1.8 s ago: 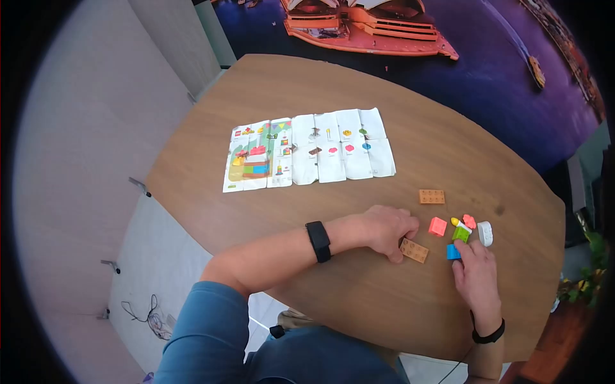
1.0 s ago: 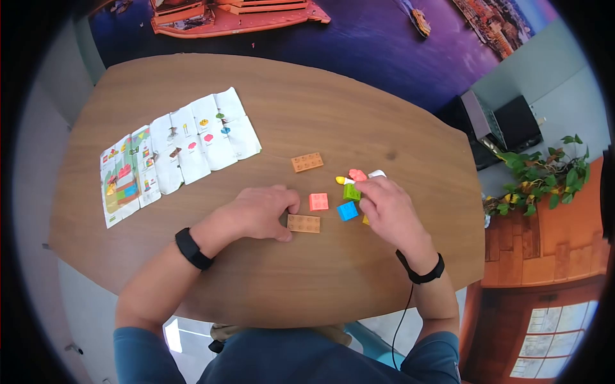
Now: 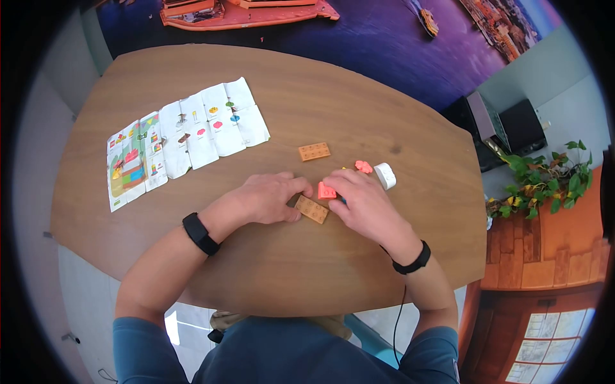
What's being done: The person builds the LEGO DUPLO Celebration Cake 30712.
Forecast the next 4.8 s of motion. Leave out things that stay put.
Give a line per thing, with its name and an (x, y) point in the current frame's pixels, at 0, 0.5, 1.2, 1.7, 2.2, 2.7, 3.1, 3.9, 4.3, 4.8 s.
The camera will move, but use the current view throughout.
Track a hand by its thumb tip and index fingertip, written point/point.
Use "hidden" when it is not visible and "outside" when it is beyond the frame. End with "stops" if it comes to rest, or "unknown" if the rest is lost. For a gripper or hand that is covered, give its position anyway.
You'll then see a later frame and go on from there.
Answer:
right hand: (335, 198)/(328, 180) (331, 189)/(327, 166) (342, 186)/(325, 179) (329, 179)/(324, 172) (371, 181)/(368, 178) (358, 202)/(361, 197) (337, 190)/(343, 180) (343, 186)/(336, 180) (335, 190)/(331, 179) (344, 196)/(336, 179)

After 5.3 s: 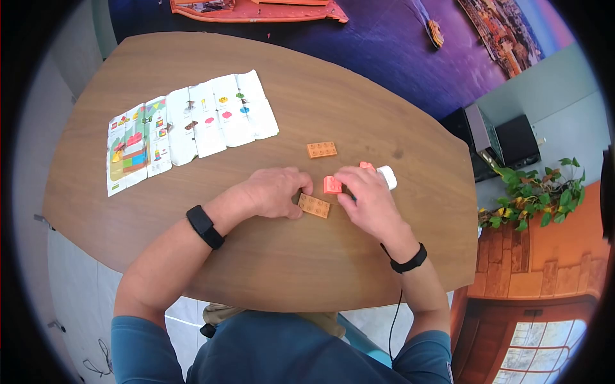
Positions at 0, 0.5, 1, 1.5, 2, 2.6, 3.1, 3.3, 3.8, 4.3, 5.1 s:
coral pink 2x2 DUPLO brick: (332, 185) (332, 185) (344, 189) (330, 184) (330, 184) (330, 184) (330, 184) (330, 184) (330, 184) (324, 176) (333, 189)
blue 2x2 DUPLO brick: (359, 195) (359, 195) (359, 195) (359, 195) (359, 197) (350, 217) (320, 206) (304, 204) (305, 206) (317, 210) (306, 199)
right hand: (343, 190)/(339, 176) (339, 189)/(342, 173) (348, 191)/(347, 184) (347, 192)/(348, 179) (361, 206)/(365, 193) (354, 223)/(351, 203) (325, 214)/(328, 203) (311, 212)/(314, 202) (310, 216)/(312, 206) (329, 194)/(327, 187) (341, 186)/(332, 169)

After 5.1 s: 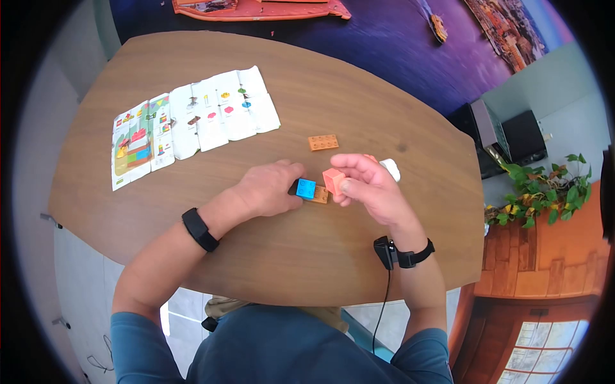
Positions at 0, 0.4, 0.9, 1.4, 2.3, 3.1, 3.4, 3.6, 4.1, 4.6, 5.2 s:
tan 2x4 DUPLO plate: (323, 142) (323, 142) (323, 142) (323, 142) (323, 142) (328, 191) (317, 197) stops
coral pink 2x2 DUPLO brick: (333, 180) (338, 191) (326, 191) (322, 195) (327, 200) (325, 204) (325, 205) stops
blue 2x2 DUPLO brick: (306, 189) (307, 190) (308, 189) (307, 189) (311, 195) (310, 197) (305, 201) stops
lime green 2x2 DUPLO brick: (355, 172) (355, 172) (355, 172) (355, 172) (355, 172) (355, 172) (355, 172) (355, 172) (355, 172) (353, 185) (351, 191)
right hand: (341, 177)/(333, 161) (340, 201)/(338, 169) (333, 201)/(327, 181) (333, 203)/(330, 188) (388, 170)/(382, 163) (333, 202)/(329, 184) (323, 206)/(315, 186) (320, 207)/(313, 186) (383, 186)/(381, 173) (359, 187)/(360, 178) (367, 189)/(357, 183)

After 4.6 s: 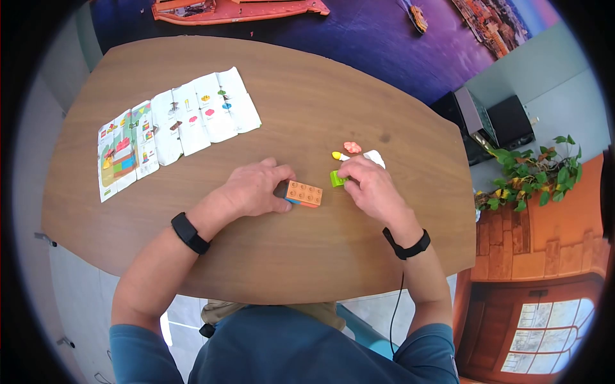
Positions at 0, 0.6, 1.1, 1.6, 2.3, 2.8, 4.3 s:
tan 2x4 DUPLO plate: (305, 193) (305, 193) (305, 193) (304, 193) (303, 195) (301, 198) (277, 234)
coral pink 2x2 DUPLO brick: (309, 204) (309, 205) (309, 205) (307, 206) (305, 207) hidden (290, 228)
blue 2x2 DUPLO brick: (294, 202) (294, 202) (293, 202) (293, 201) (292, 201) hidden (278, 218)
lime green 2x2 DUPLO brick: (337, 179) (337, 185) (337, 187) (337, 190) (333, 188) (333, 192) (336, 193)
right hand: (345, 180)/(344, 172) (352, 182)/(342, 177) (336, 192)/(334, 175) (342, 196)/(335, 175) (338, 196)/(333, 176) (341, 196)/(330, 177) (340, 199)/(334, 183)

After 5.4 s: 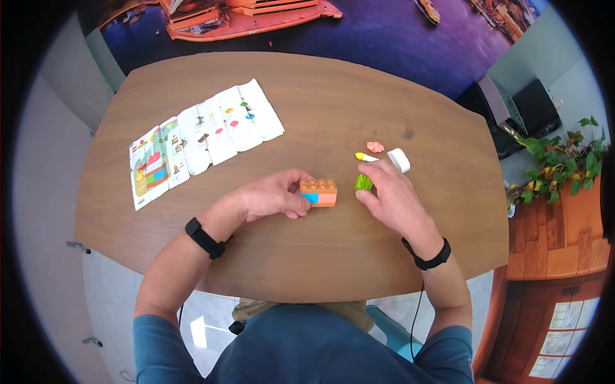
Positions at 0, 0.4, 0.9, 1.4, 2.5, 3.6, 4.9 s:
tan 2x4 DUPLO plate: (318, 186) (339, 193) (337, 195) (335, 197) (333, 191) (358, 211) hidden
coral pink 2x2 DUPLO brick: (327, 199) hidden hidden hidden hidden (329, 175) (329, 175)
blue 2x2 DUPLO brick: (310, 199) (323, 194) (320, 194) (318, 197) (318, 195) (301, 161) (319, 189)
left hand: (310, 203)/(313, 184) (326, 206)/(324, 185) (322, 207)/(320, 184) (322, 211)/(324, 192) (329, 214)/(337, 171) (307, 176)/(312, 145) (318, 213)/(319, 181)
right hand: (363, 190)/(363, 165) (337, 208)/(329, 180) (334, 210)/(331, 182) (331, 213)/(331, 187) (334, 209)/(331, 186) (362, 218)/(361, 201) (329, 193)/(322, 173)

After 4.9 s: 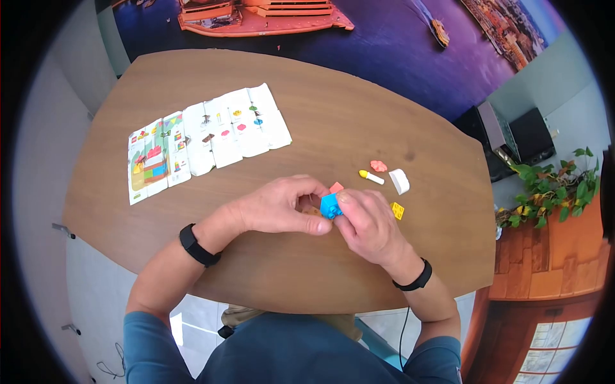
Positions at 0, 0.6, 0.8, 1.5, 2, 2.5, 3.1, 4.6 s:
coral pink 2x2 DUPLO brick: (336, 188) (336, 188) (336, 188) (336, 188) (337, 195) (335, 195) (339, 197) (338, 208)
blue 2x2 DUPLO brick: (331, 206) (315, 211) (311, 211) (309, 211) (303, 209) (306, 206) stops
left hand: (326, 229)/(326, 196) (294, 219)/(306, 191) (296, 219)/(305, 200) (300, 219)/(307, 203) (293, 217)/(304, 201) (298, 215)/(302, 199) stops
right hand: (337, 210)/(338, 193) (322, 221)/(327, 210) (314, 218)/(318, 209) (351, 199)/(345, 184) (338, 198)/(333, 181) (340, 198)/(332, 179) (346, 201)/(333, 183) (339, 216)/(331, 193)

